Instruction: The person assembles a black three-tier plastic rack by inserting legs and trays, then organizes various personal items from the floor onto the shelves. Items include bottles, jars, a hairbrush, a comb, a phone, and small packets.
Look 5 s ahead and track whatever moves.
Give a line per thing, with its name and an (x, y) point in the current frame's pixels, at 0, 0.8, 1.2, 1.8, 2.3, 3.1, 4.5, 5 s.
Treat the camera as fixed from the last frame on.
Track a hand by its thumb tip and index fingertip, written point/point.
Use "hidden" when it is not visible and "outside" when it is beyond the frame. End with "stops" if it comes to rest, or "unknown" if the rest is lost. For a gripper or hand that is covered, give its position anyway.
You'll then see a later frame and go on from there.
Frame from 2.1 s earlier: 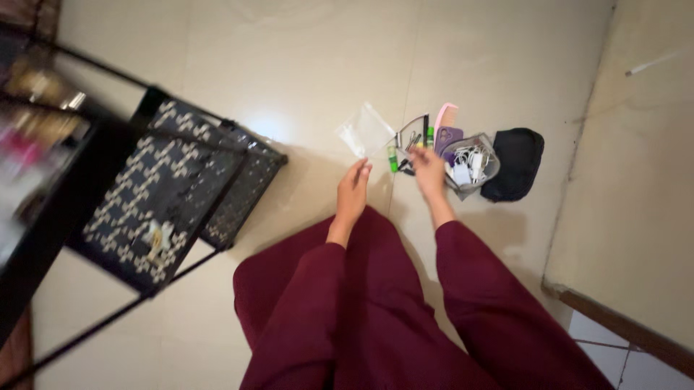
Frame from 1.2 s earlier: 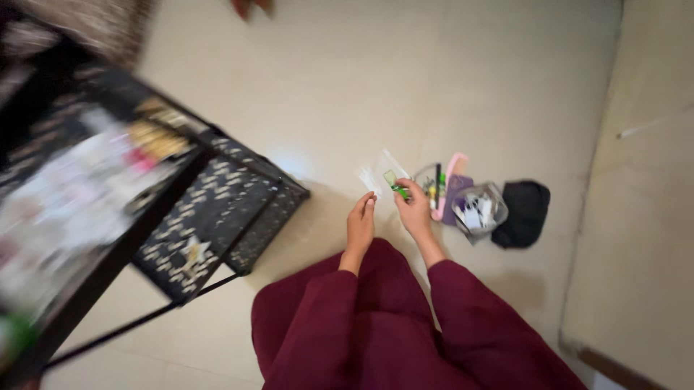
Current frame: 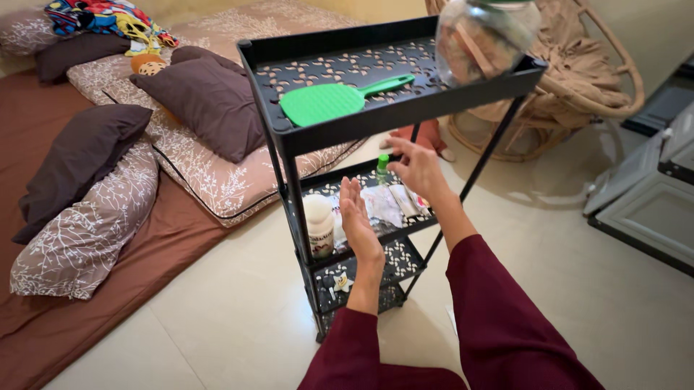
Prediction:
small amber bottle with white cap: outside outside outside outside (478, 214) (396, 180) hidden (366, 180)
small green-capped bottle: (530, 382) (530, 382) (530, 382) (530, 382) (530, 382) hidden (488, 386) (528, 275)
left hand: (344, 200)/(345, 177) (498, 355)/(506, 357) (456, 379)/(459, 387) (459, 350)/(467, 357) (371, 240)/(388, 213) (352, 203)/(354, 182) (448, 356)/(452, 365) (449, 264)/(466, 260)
right hand: (389, 167)/(388, 138) outside outside outside (494, 226)/(499, 213) (398, 176)/(402, 156) (484, 387)/(499, 381) (522, 275)/(535, 270)

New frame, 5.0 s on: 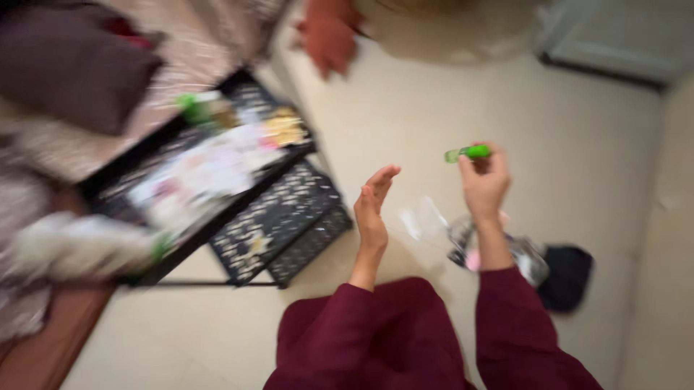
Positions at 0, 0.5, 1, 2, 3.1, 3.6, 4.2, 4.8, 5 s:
small green-capped bottle: (467, 154) (224, 90) (228, 90) hidden (210, 115) stops
purple-strapped wristwatch: (459, 233) (459, 233) (459, 233) (459, 233) (381, 266) (221, 239) stops
left hand: (361, 189)/(386, 170) (128, 200)/(147, 146) (137, 184)/(151, 137) (415, 237)/(430, 239) (387, 262)/(380, 234) (215, 266)/(221, 248) (227, 280)/(240, 263) (364, 238)/(377, 237) (365, 247)/(375, 249)
right hand: (461, 157)/(474, 146) (228, 98)/(225, 70) (231, 95)/(220, 66) (466, 259)/(466, 253) (397, 275)/(397, 268) (242, 236)/(242, 232) (238, 242)/(237, 238) (426, 242)/(428, 234) (419, 252)/(426, 243)

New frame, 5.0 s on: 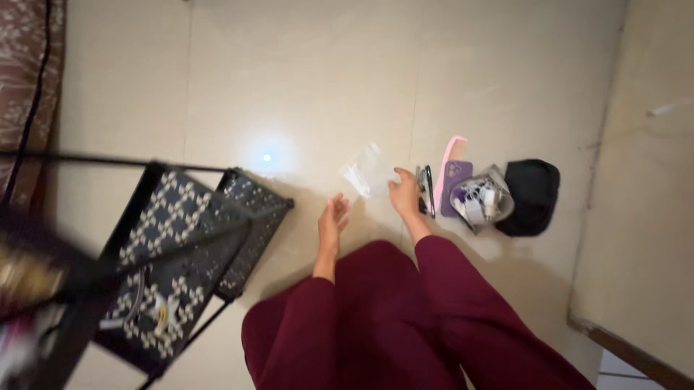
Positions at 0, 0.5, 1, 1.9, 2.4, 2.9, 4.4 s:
small clear plastic bag: (367, 171) (366, 174) (334, 220) (229, 217) (175, 247) stops
small metal hair clips: (420, 177) (420, 177) (420, 177) (420, 177) (420, 177) (420, 177) (149, 318)
left hand: (328, 201)/(340, 194) (334, 201)/(343, 198) (323, 229)/(324, 213) (215, 220)/(207, 217) (307, 241)/(299, 213) (377, 201)/(377, 191) (199, 307)/(179, 296)
right hand: (390, 180)/(396, 168) (377, 181)/(384, 174) (358, 228)/(353, 209) (241, 191)/(227, 173) (358, 209)/(354, 192) (420, 188)/(423, 180) (177, 282)/(171, 274)

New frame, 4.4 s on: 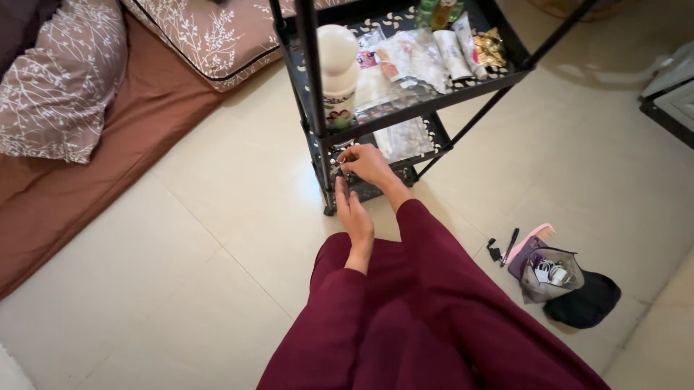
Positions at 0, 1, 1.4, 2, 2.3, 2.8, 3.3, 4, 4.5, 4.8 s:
small metal hair clips: (344, 165) (336, 179) stops
black clip: (496, 255) (496, 255) (499, 272) (503, 256) (515, 231) (495, 149) outside outside outside outside
black clip: (491, 249) (491, 249) (491, 268) (493, 252) (491, 223) (441, 143) outside outside outside outside
small black clip: (491, 242) (491, 242) (495, 262) (496, 237) (497, 217) (449, 152) hidden hidden hidden hidden
left hand: (352, 193)/(341, 177) (467, 235)/(469, 237) (452, 255)/(452, 260) (456, 237)/(455, 240) (469, 208)/(485, 209) (423, 116)/(439, 123) outside outside outside outside
right hand: (346, 168)/(343, 161) (486, 278)/(490, 270) (468, 274)/(482, 268) (478, 256)/(480, 250) (486, 233)/(489, 224) (493, 151)/(496, 144) outside outside outside outside

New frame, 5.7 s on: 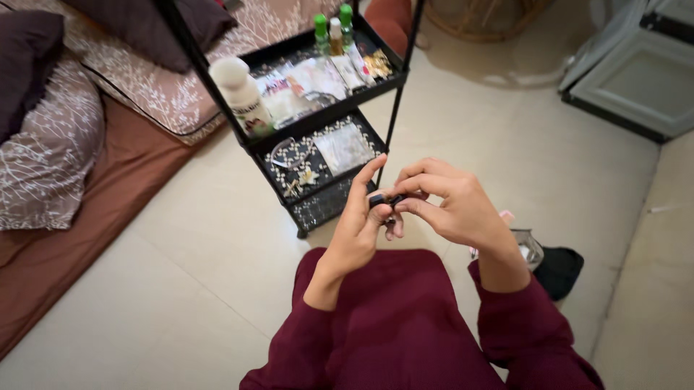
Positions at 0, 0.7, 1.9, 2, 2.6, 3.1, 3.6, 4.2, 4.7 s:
black clip: (384, 202) outside outside outside hidden hidden hidden hidden hidden
small black clip: (388, 222) (317, 70) (300, 29) (305, 44) (391, 171) (349, 111) (333, 118) hidden hidden
black pen: (490, 228) (490, 228) (490, 228) (490, 228) (490, 228) (490, 228) (490, 228) (490, 228) (472, 244)
left hand: (387, 202)/(382, 160) (294, 42)/(290, 6) (275, 9)/outside (273, 24)/outside (391, 164)/(398, 132) (340, 156)/(339, 139) (337, 158)/(335, 141) (368, 181)/(370, 168) (428, 233)/(433, 231)
right hand: (401, 203)/(395, 190) outside outside outside (395, 176)/(391, 166) (357, 116)/(353, 102) (338, 120)/(333, 110) (406, 163)/(407, 148) (451, 271)/(456, 262)

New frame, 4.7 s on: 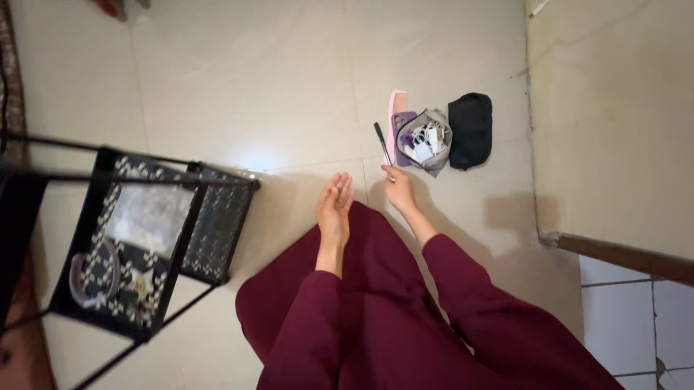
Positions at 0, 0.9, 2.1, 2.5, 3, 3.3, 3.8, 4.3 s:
black pen: (383, 144) (338, 142) hidden hidden hidden hidden hidden hidden
pink comb: (394, 121) (394, 121) (394, 121) (396, 124) (378, 124) (336, 101) hidden hidden
left hand: (332, 188)/(337, 175) (286, 200)/(296, 187) (275, 212)/(283, 192) (329, 187)/(337, 178) (310, 186)/(316, 177) (253, 207)/(256, 187) unknown
right hand: (384, 178)/(382, 165) (354, 153)/(347, 141) (351, 155)/(347, 139) (388, 163)/(398, 168) (382, 165)/(388, 166) (362, 142)/(360, 134) unknown

